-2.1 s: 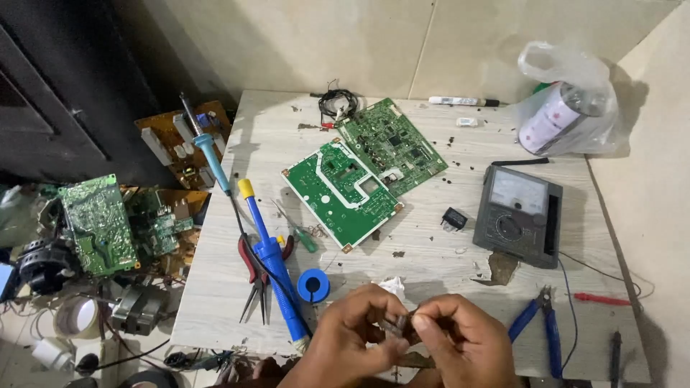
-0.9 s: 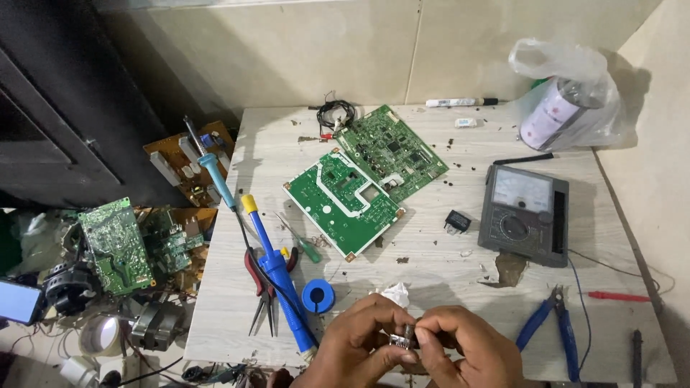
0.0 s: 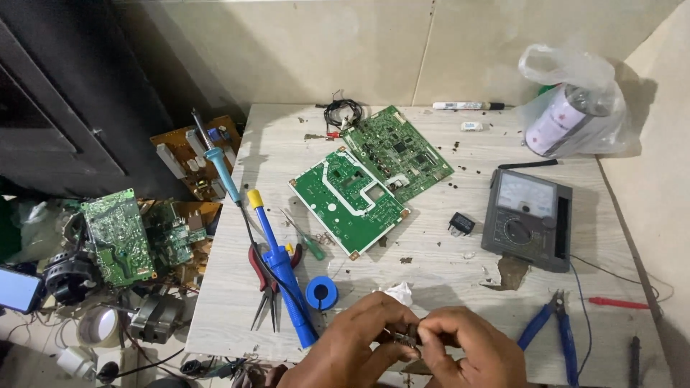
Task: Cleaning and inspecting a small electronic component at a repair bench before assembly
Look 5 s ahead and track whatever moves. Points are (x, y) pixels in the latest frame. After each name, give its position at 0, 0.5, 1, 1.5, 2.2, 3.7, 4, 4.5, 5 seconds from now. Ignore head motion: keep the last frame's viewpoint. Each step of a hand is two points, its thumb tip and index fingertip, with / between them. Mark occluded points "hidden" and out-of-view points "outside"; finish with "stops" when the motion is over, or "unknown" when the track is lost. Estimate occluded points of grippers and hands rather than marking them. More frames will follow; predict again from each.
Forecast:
right hand: (429, 333)/(423, 332) (434, 337)/(429, 334) (423, 333)/(425, 335) (425, 339)/(422, 334) (430, 330)/(432, 330) (427, 336)/(428, 333) (430, 330)/(433, 327) (433, 327)/(436, 330) (437, 331)/(440, 337)

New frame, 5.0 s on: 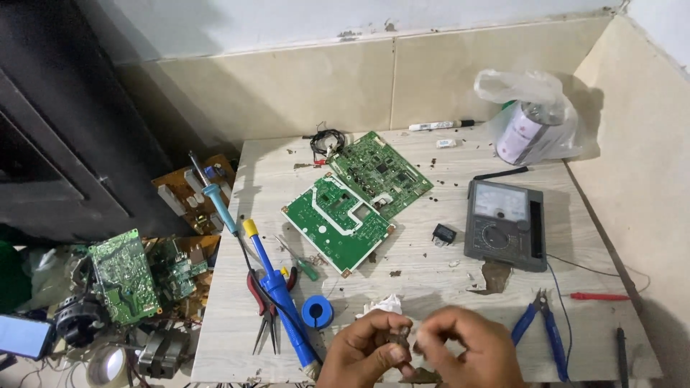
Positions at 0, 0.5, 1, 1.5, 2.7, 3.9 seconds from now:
left hand: (403, 349)/(408, 326) (400, 346)/(401, 314) (401, 351)/(395, 314) (401, 350)/(387, 306) (401, 354)/(388, 312) (402, 357)/(395, 317)

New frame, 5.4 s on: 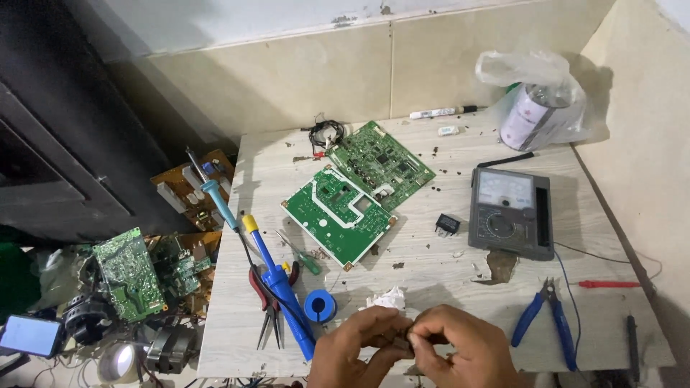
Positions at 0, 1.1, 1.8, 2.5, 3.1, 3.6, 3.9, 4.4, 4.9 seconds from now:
small metal relay mechanism: (401, 341) (395, 327) (400, 332) (396, 330) (401, 333) (401, 335) (397, 332) stops
left hand: (404, 348)/(394, 311) (399, 335)/(379, 295) (406, 345)/(387, 306) (406, 344)/(387, 306) (410, 346)/(389, 312) (410, 348)/(389, 313) (407, 343)/(388, 312) stops
right hand: (417, 335)/(419, 343) (418, 325)/(421, 328) (419, 327)/(420, 329) (420, 337)/(415, 336) (419, 328)/(420, 332) (419, 325)/(419, 333) (417, 327)/(420, 334) (418, 327)/(418, 333) (416, 325)/(414, 329)

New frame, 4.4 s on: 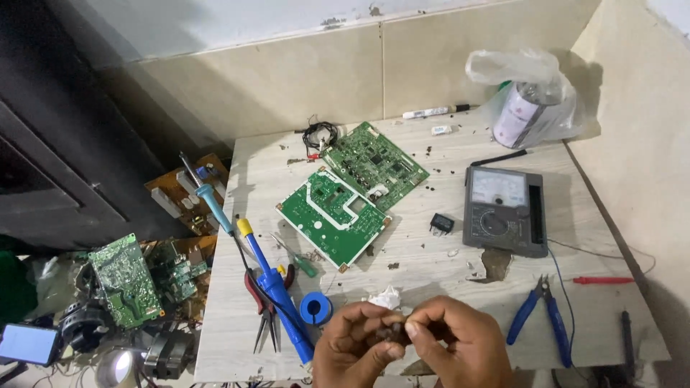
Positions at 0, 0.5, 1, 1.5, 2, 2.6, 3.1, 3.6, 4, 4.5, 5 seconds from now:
small metal relay mechanism: (392, 332) (391, 329) (392, 327) (386, 321) (383, 319) (389, 322) (388, 321) (389, 320) (387, 318) (377, 312) (372, 313)
tiny abrasive strip: hidden hidden (404, 314) (402, 313) (398, 316) hidden hidden hidden hidden (430, 291) hidden
left hand: (400, 343)/(383, 313) (400, 343)/(382, 310) (402, 339)/(386, 312) (384, 329)/(377, 304) (379, 325)/(377, 304) (388, 329)/(380, 304) (384, 328)/(383, 301) (388, 328)/(381, 303) (383, 327)/(381, 300) (376, 323)/(375, 289) (371, 320)/(365, 282)
right hand: (411, 328)/(412, 334) (409, 326)/(408, 330) (411, 321)/(414, 329) (412, 318)/(413, 326) (406, 322)/(409, 321) (411, 317)/(412, 324) (410, 318)/(411, 321) (408, 323)/(411, 325) (408, 324)/(411, 328) (443, 290)/(440, 287) (424, 293)/(422, 304)

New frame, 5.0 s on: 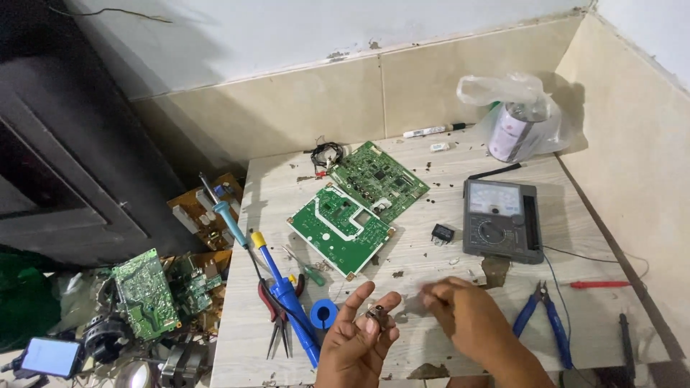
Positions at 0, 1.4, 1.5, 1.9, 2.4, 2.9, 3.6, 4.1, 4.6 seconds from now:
small metal relay mechanism: (377, 316) hidden hidden hidden (384, 330) (392, 336) (391, 335) (370, 312) (374, 321)
crumpled white tissue: (397, 309) (389, 314) (382, 317) (380, 335) (394, 309) (411, 282) (396, 276) stops
left hand: (376, 321)/(371, 287) (381, 321)/(372, 289) (379, 325)/(366, 289) (380, 336)/(380, 300) (389, 337)/(385, 297) (386, 341)/(397, 306) (387, 342)/(389, 322) (368, 322)/(365, 304) (373, 336)/(365, 323)
right hand: (426, 298)/(426, 309) (406, 316)/(391, 305) (404, 323)/(385, 303) (390, 337)/(383, 326) (403, 314)/(396, 310) (421, 294)/(424, 286) (418, 297)/(413, 271) (406, 330)/(403, 318) (409, 323)/(411, 323)

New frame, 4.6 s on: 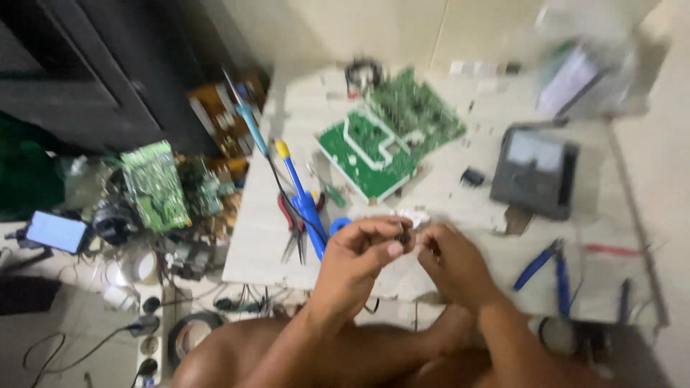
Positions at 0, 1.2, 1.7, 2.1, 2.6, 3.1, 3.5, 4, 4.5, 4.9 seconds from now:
small metal relay mechanism: (404, 234) (362, 251) (402, 230) (403, 191) (413, 209) (423, 219) (418, 217) (423, 220) stops
tiny abrasive strip: hidden hidden (488, 231) (467, 232) (447, 232) (433, 233) (429, 244) hidden hidden hidden
left hand: (401, 247)/(395, 234) (346, 265)/(346, 232) (383, 238)/(390, 199) (386, 197)/(396, 169) (406, 219)/(412, 198) (420, 234)/(420, 207) (417, 228)/(416, 202) (420, 230)/(420, 207) (417, 231)/(424, 212) (419, 232)/(423, 212)

